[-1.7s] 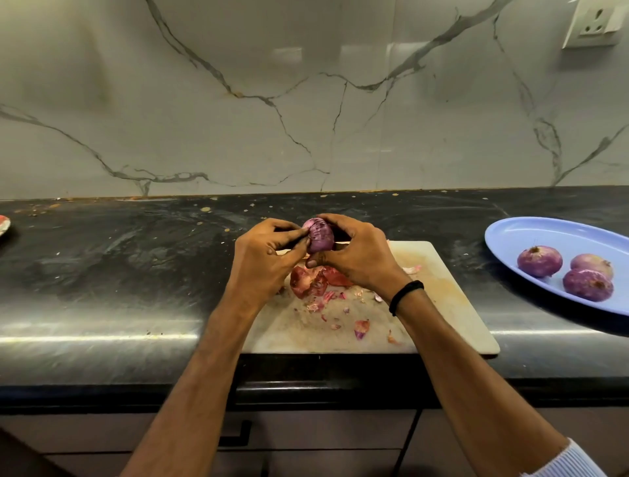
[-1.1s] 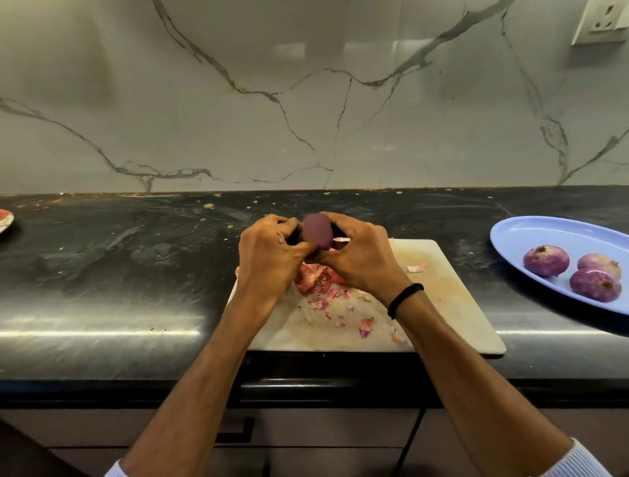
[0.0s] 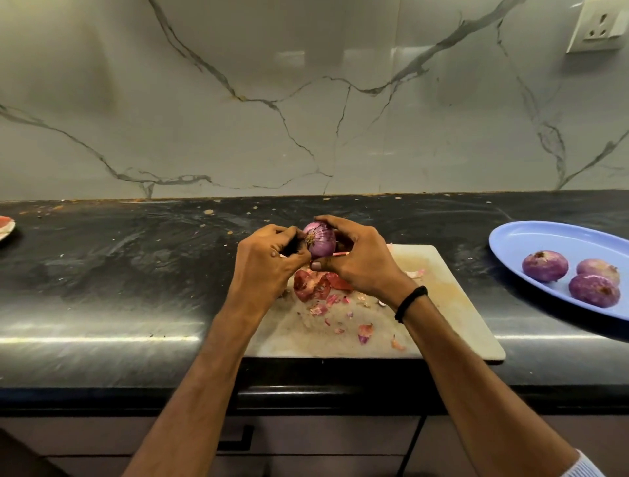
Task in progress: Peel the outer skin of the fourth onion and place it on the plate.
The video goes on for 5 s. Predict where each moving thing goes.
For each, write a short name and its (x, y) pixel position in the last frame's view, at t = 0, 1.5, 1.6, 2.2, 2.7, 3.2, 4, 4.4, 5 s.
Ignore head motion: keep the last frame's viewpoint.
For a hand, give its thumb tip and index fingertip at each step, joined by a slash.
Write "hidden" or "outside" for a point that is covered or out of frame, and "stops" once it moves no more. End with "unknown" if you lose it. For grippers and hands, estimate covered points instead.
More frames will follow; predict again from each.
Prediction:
large red onion: (318, 239) (323, 226) (325, 225) (311, 218) (312, 216) (317, 221) (328, 231) (326, 230) (324, 235)
left hand: (304, 248)/(301, 230) (285, 226)/(288, 246) (288, 230)/(277, 226) (293, 223)/(296, 206) (300, 227)/(297, 205) (305, 227)/(297, 207) (309, 236)/(307, 224) (308, 234)/(304, 223) (312, 238)/(303, 228)
right hand: (310, 268)/(319, 218) (310, 251)/(327, 203) (312, 250)/(328, 202) (310, 242)/(324, 204) (323, 229)/(323, 209) (319, 238)/(326, 207) (306, 254)/(336, 214) (307, 251)/(328, 210) (304, 259)/(320, 211)

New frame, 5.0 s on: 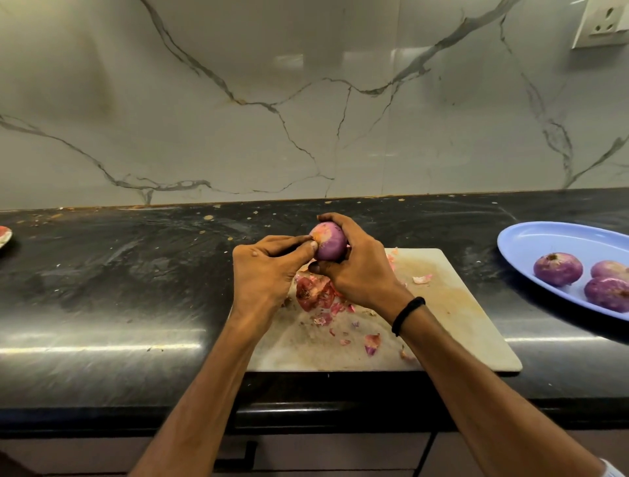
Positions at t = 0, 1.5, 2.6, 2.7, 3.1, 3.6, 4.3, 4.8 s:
large red onion: (327, 241) (331, 250) (335, 249) (336, 246) (334, 230) (337, 230) (338, 237) (341, 232)
left hand: (314, 245)/(306, 234) (317, 253)/(310, 241) (315, 253)/(316, 252) (313, 251)/(318, 252) (309, 242)/(314, 235) (319, 244)/(314, 225) (284, 230)/(287, 224) (305, 234)/(295, 215)
right hand: (307, 266)/(322, 216) (313, 275)/(321, 228) (323, 277)/(321, 232) (325, 274)/(322, 228) (338, 246)/(329, 218) (334, 246)/(332, 218) (348, 238)/(327, 222) (344, 232)/(328, 217)

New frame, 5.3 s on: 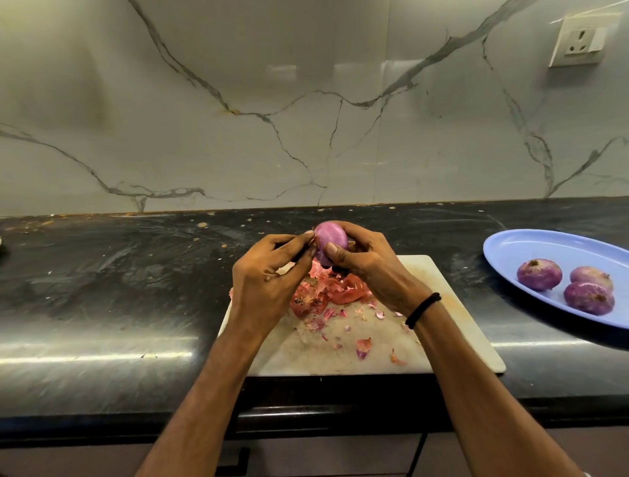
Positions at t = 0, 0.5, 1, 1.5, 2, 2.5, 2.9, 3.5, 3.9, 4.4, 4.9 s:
large red onion: (330, 241) (326, 249) (322, 254) (326, 247) (321, 259) (325, 243) (326, 246) (338, 236) (332, 241) (321, 237) (314, 239)
left hand: (309, 251)/(306, 230) (308, 259)/(306, 247) (304, 258)/(305, 266) (308, 257)/(305, 245) (308, 269)/(310, 273) (297, 245)/(298, 241) (314, 248)/(306, 233) (283, 254)/(288, 243) (313, 247)/(303, 228) (298, 244)/(303, 230) (301, 244)/(303, 225)
right hand: (324, 246)/(319, 228) (316, 262)/(318, 233) (318, 273)/(313, 236) (320, 268)/(318, 227) (318, 283)/(308, 238) (320, 272)/(321, 224) (318, 277)/(325, 226) (324, 263)/(347, 218) (315, 268)/(336, 218) (306, 266)/(325, 217) (324, 243)/(323, 222)

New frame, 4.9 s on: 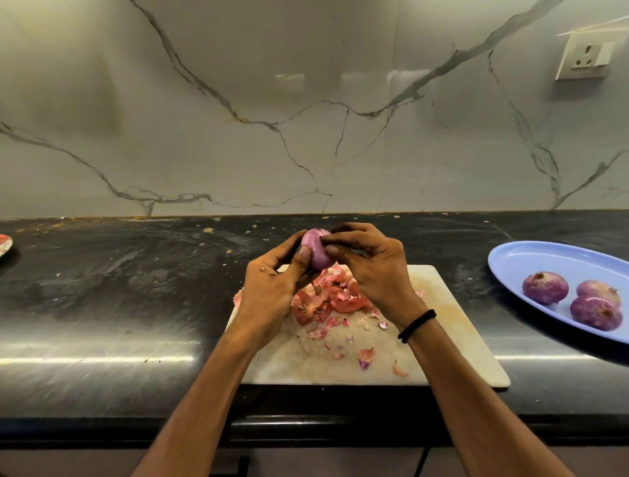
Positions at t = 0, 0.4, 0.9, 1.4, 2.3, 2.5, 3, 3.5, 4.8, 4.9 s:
large red onion: (318, 248) (324, 257) (321, 247) (325, 250) (325, 250) (325, 252) (328, 257) (328, 258) (320, 249) (321, 252)
left hand: (306, 252)/(308, 234) (314, 255)/(316, 244) (309, 254)/(308, 235) (328, 270)/(310, 232) (314, 255)/(307, 239) (310, 257)/(306, 242) (314, 264)/(310, 250) (320, 265)/(314, 252) (305, 253)/(301, 246) (303, 255)/(300, 248)
right hand: (328, 251)/(328, 231) (344, 244)/(334, 243) (341, 232)/(338, 236) (349, 238)/(339, 243) (340, 236)/(327, 231) (337, 237)/(325, 231) (334, 241)/(326, 234) (334, 244)/(325, 233) (317, 268)/(321, 231) (315, 273)/(318, 231)

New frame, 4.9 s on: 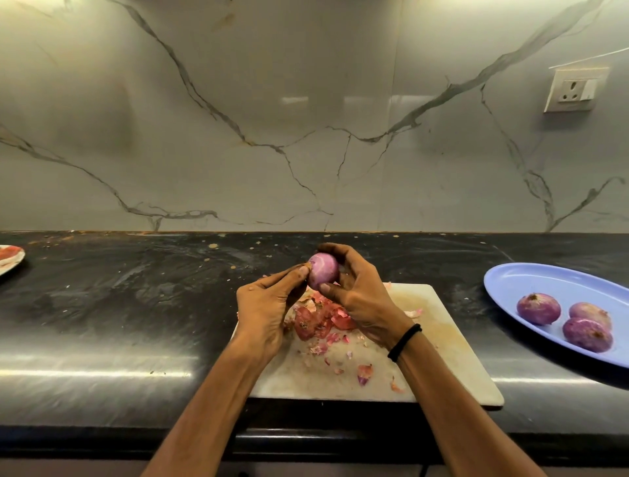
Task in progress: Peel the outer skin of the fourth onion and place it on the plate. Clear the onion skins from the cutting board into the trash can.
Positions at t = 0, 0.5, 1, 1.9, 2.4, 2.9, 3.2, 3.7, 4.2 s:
large red onion: (322, 270) (318, 280) (321, 272) (317, 285) (327, 280) (571, 274) outside outside outside
white cutting board: (349, 337) (349, 337) (349, 337) (349, 337) (349, 337) (349, 337) (349, 337) (349, 337) (335, 336)
left hand: (306, 273)/(303, 266) (305, 279)/(301, 276) (305, 272)/(303, 267) (303, 285)/(308, 286) (296, 266)/(297, 261) (382, 263)/(380, 288) (420, 273)/(412, 276) (244, 286)/(234, 296) (251, 312)/(241, 318)
right hand: (316, 290)/(320, 250) (314, 303)/(312, 262) (315, 295)/(320, 254) (310, 309)/(316, 270) (327, 291)/(329, 263) (555, 277)/(580, 265) outside (535, 304)/(530, 307) (429, 310)/(444, 314)

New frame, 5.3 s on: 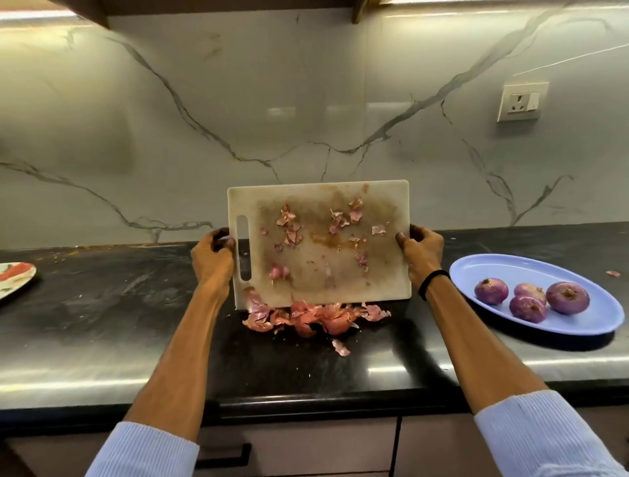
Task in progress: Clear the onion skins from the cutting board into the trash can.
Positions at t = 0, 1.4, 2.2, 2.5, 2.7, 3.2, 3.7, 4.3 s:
white cutting board: (320, 244) (309, 239) (174, 284) (152, 307) (152, 309) (159, 312) stops
pile of onion skins: (313, 318) (313, 318) (313, 318) (313, 318) (313, 318) (313, 318) (312, 317) (327, 316)
left hand: (228, 243)/(226, 231) (212, 235)/(217, 232) (66, 324)/(62, 328) (74, 361)/(71, 357) (84, 362)/(77, 355) (82, 341)/(53, 359) (253, 268)/(253, 283) (283, 257)/(300, 278)
right hand: (398, 235)/(406, 228) (389, 238)/(400, 226) (237, 227)/(253, 226) (196, 285)/(218, 273) (193, 290)/(211, 289) (232, 258)/(244, 268) (323, 264)/(332, 286) (347, 247)/(335, 271)

